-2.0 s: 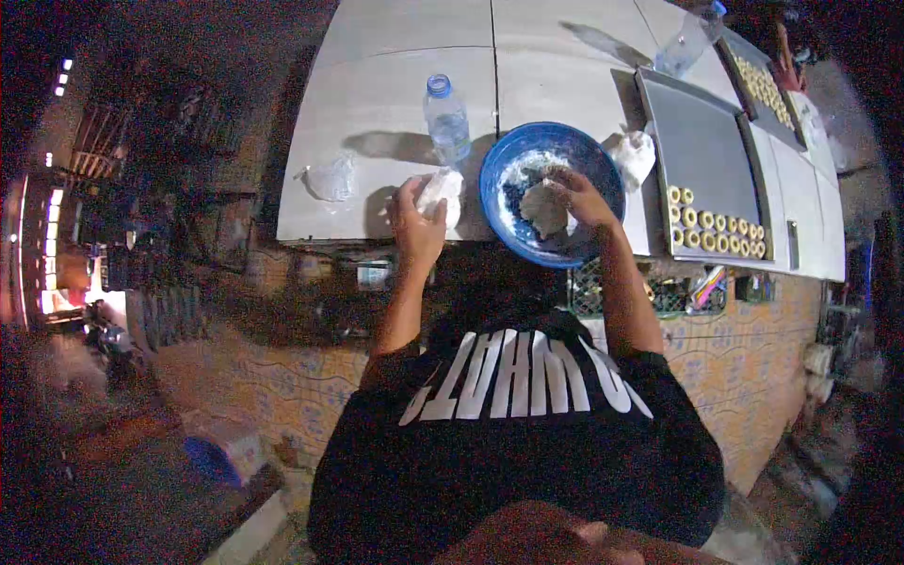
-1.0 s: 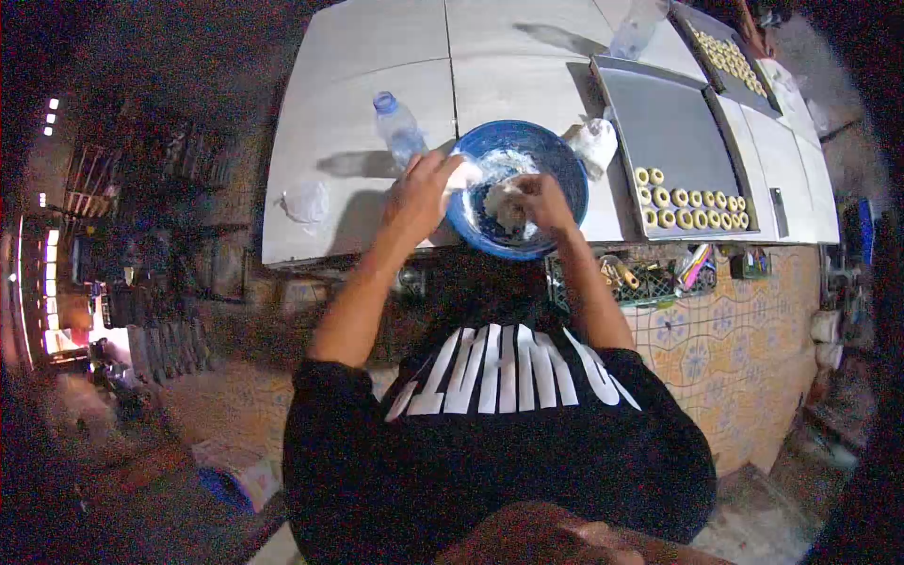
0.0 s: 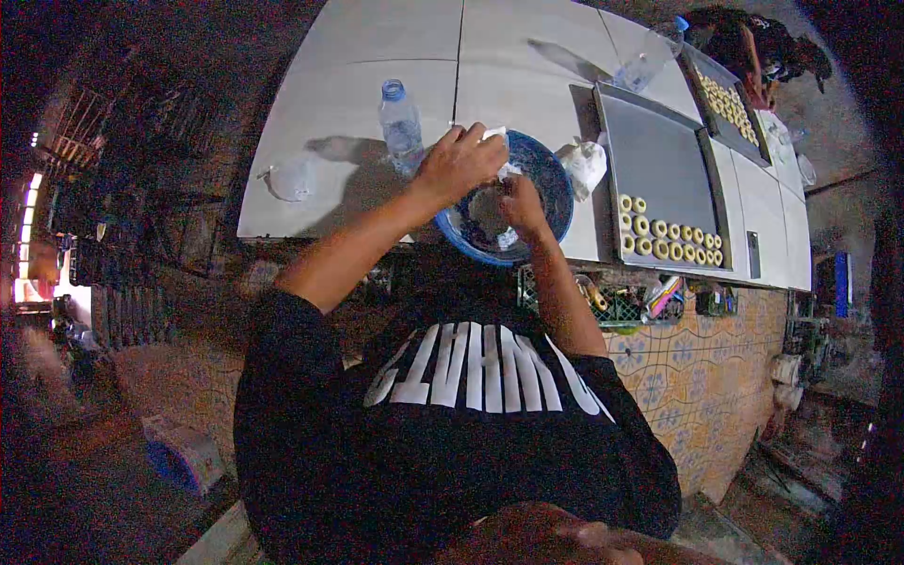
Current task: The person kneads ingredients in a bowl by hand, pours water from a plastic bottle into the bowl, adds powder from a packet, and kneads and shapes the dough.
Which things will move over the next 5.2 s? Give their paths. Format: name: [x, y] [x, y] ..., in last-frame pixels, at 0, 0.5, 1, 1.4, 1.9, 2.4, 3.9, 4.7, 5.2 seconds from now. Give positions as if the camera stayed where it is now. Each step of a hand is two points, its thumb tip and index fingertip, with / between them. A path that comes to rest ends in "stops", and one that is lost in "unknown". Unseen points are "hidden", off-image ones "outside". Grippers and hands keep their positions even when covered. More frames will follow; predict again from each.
small white powder packet: [493, 141] [502, 138] [502, 138] [506, 140] [498, 144] [482, 156] [389, 194] stops
lump of dough: [489, 212] [490, 209] [489, 209] [488, 210] [489, 212] [488, 211] [491, 208] [490, 187] [486, 203]
left hand: [486, 164]/[498, 152] [487, 167]/[505, 153] [486, 166]/[505, 153] [496, 165]/[503, 156] [486, 168]/[492, 163] [463, 164]/[476, 143] [444, 197]/[444, 164] [444, 201]/[455, 157] [450, 200]/[457, 152]
right hand: [500, 197]/[499, 192] [495, 197]/[498, 196] [499, 192]/[501, 192] [496, 194]/[507, 190] [502, 192]/[505, 188] [505, 193]/[503, 186] [510, 220]/[499, 205] [482, 195]/[493, 177] [482, 209]/[494, 215]

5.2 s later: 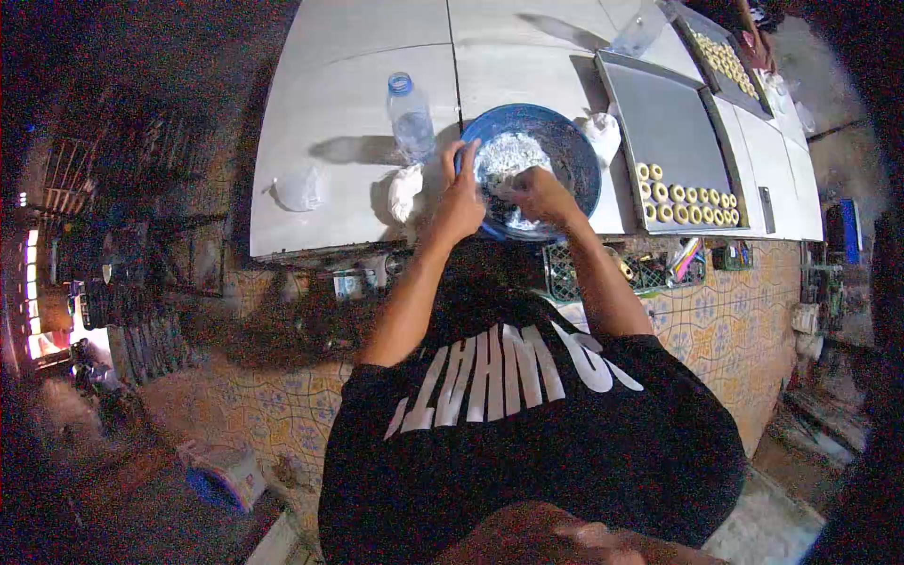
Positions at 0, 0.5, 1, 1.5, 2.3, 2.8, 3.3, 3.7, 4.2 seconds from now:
blue mixing bowl: [528, 172] [530, 173] [531, 174] [526, 168] [532, 208] [536, 203] [532, 198] [531, 197] [530, 189]
lump of dough: [510, 189] [507, 171] [513, 186] [508, 176] [507, 193] [516, 196] [529, 179] [519, 199] [498, 174]
left hand: [474, 191]/[475, 141] [475, 195]/[465, 136] [472, 192]/[463, 135] [474, 194]/[460, 144] [463, 185]/[472, 140] [470, 182]/[474, 138] [469, 174]/[475, 131] stops
right hand: [506, 195]/[519, 200] [507, 134]/[496, 146] [504, 200]/[502, 168] [521, 190]/[514, 175] [503, 154]/[516, 169] [515, 201]/[510, 176] [524, 166]/[535, 147] [524, 218]/[519, 206] [491, 172]/[498, 153]

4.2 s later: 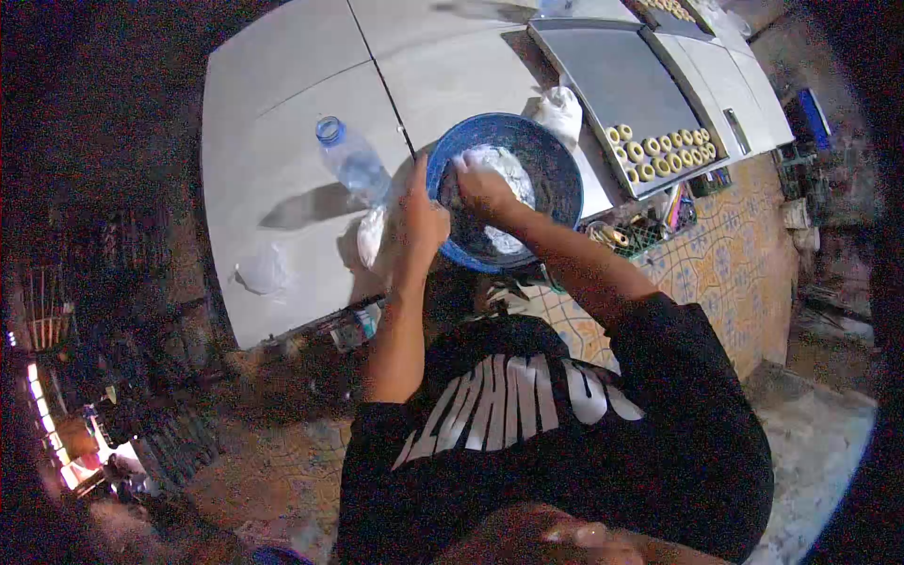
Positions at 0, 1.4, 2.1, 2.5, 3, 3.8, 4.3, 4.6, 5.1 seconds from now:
lump of dough: [465, 186] [448, 189] [470, 207] [493, 224] [504, 226] [470, 181] [474, 228] [511, 217] [489, 241]
right hand: [457, 188]/[458, 164] [445, 208]/[447, 198] [480, 221]/[465, 186] [500, 217]/[502, 208] [519, 235]/[516, 224] [468, 161]/[481, 156] [479, 236]/[471, 223] [506, 208]/[513, 198] [495, 252]/[484, 242]

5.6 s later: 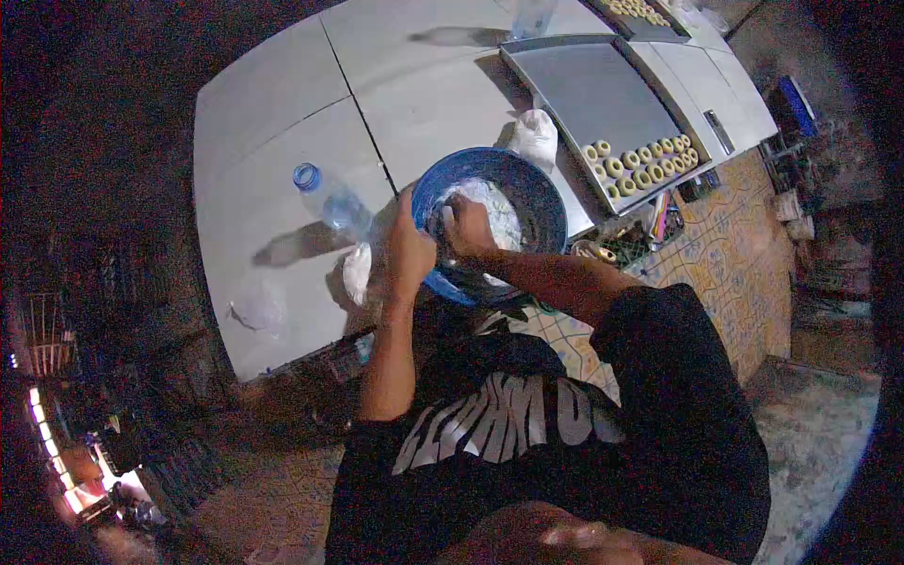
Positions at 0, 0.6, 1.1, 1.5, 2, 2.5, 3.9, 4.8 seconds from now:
lump of dough: [451, 223] [449, 244] [503, 233] [492, 255] [468, 252] [454, 227] [461, 255] [454, 231]
left hand: [415, 229]/[416, 181] [426, 234]/[413, 194] [422, 237]/[416, 196] [424, 236]/[415, 196] [421, 233]/[412, 190] [423, 235]/[405, 192] [419, 235]/[407, 193] [416, 234]/[392, 199]
right hand: [442, 209]/[447, 206] [444, 254]/[433, 233] [494, 237]/[496, 222] [494, 265]/[501, 262] [477, 256]/[460, 237] [465, 198]/[475, 178] [471, 267]/[477, 249] [454, 236]/[446, 200]

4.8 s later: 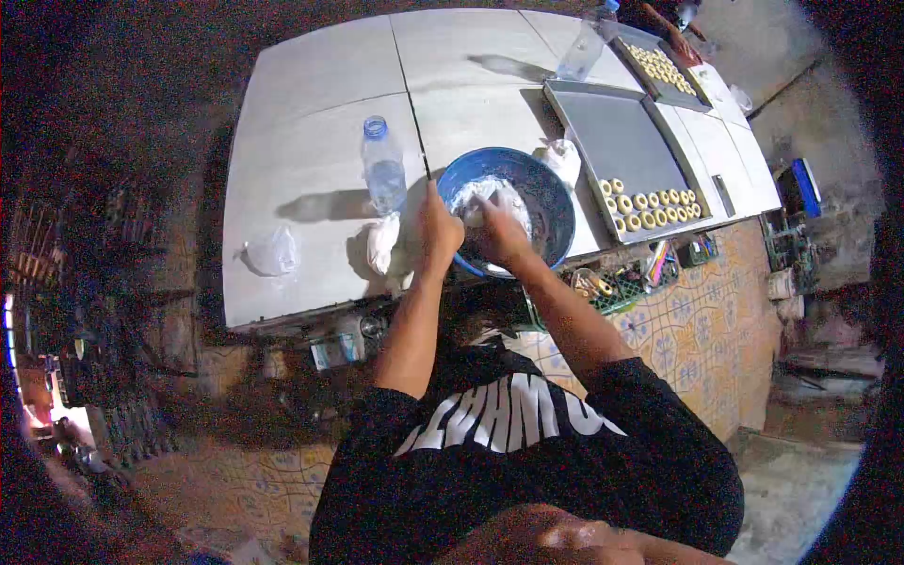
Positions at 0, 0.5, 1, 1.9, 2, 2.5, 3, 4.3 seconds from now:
lump of dough: [479, 222] [493, 241] [469, 200] [476, 213] [470, 209] [463, 189] [475, 232] [475, 194]
right hand: [478, 227]/[478, 194] [491, 249]/[484, 231] [465, 191]/[476, 174] [486, 227]/[474, 196] [472, 220]/[462, 194] [462, 200]/[465, 179] [501, 247]/[495, 233] [486, 209]/[501, 186]

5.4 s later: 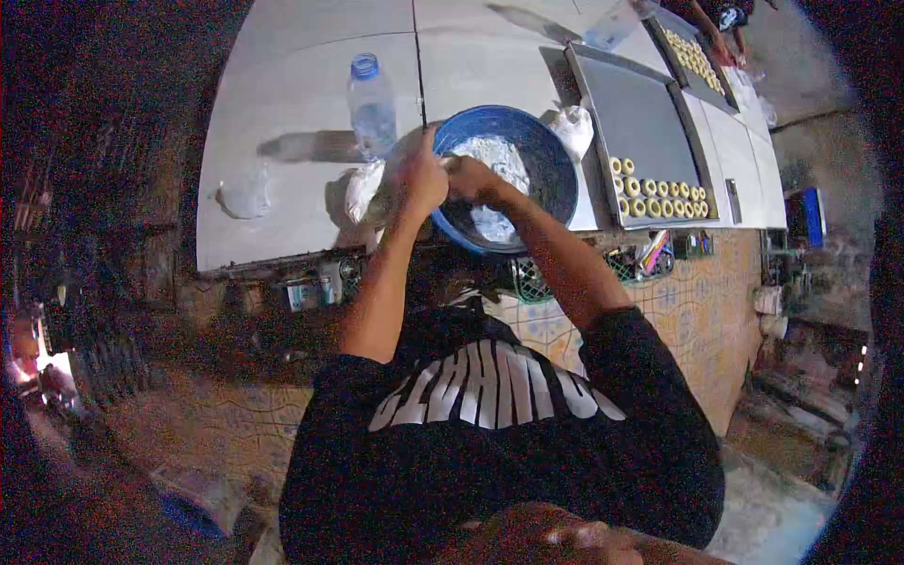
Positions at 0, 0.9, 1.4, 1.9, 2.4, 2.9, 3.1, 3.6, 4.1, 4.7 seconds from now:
lump of dough: [452, 169] [453, 156] [475, 159] [494, 171] [495, 154] [508, 161] [501, 161] [489, 156] [477, 166] [506, 160]
left hand: [431, 160]/[434, 125] [432, 163]/[422, 131] [426, 165]/[413, 133] [505, 192]/[491, 142] [477, 137]/[486, 131] [507, 156]/[495, 154] [492, 139]/[482, 158] [478, 121]/[478, 124] [460, 117]/[468, 151] [515, 179]/[515, 166]
right hand: [443, 192]/[441, 185] [451, 162]/[454, 139] [473, 170]/[473, 161] [502, 196]/[490, 175] [530, 184]/[525, 154] [514, 143]/[497, 156] [511, 141]/[497, 164] [540, 151]/[482, 153] [512, 180]/[494, 166] [525, 146]/[511, 141]

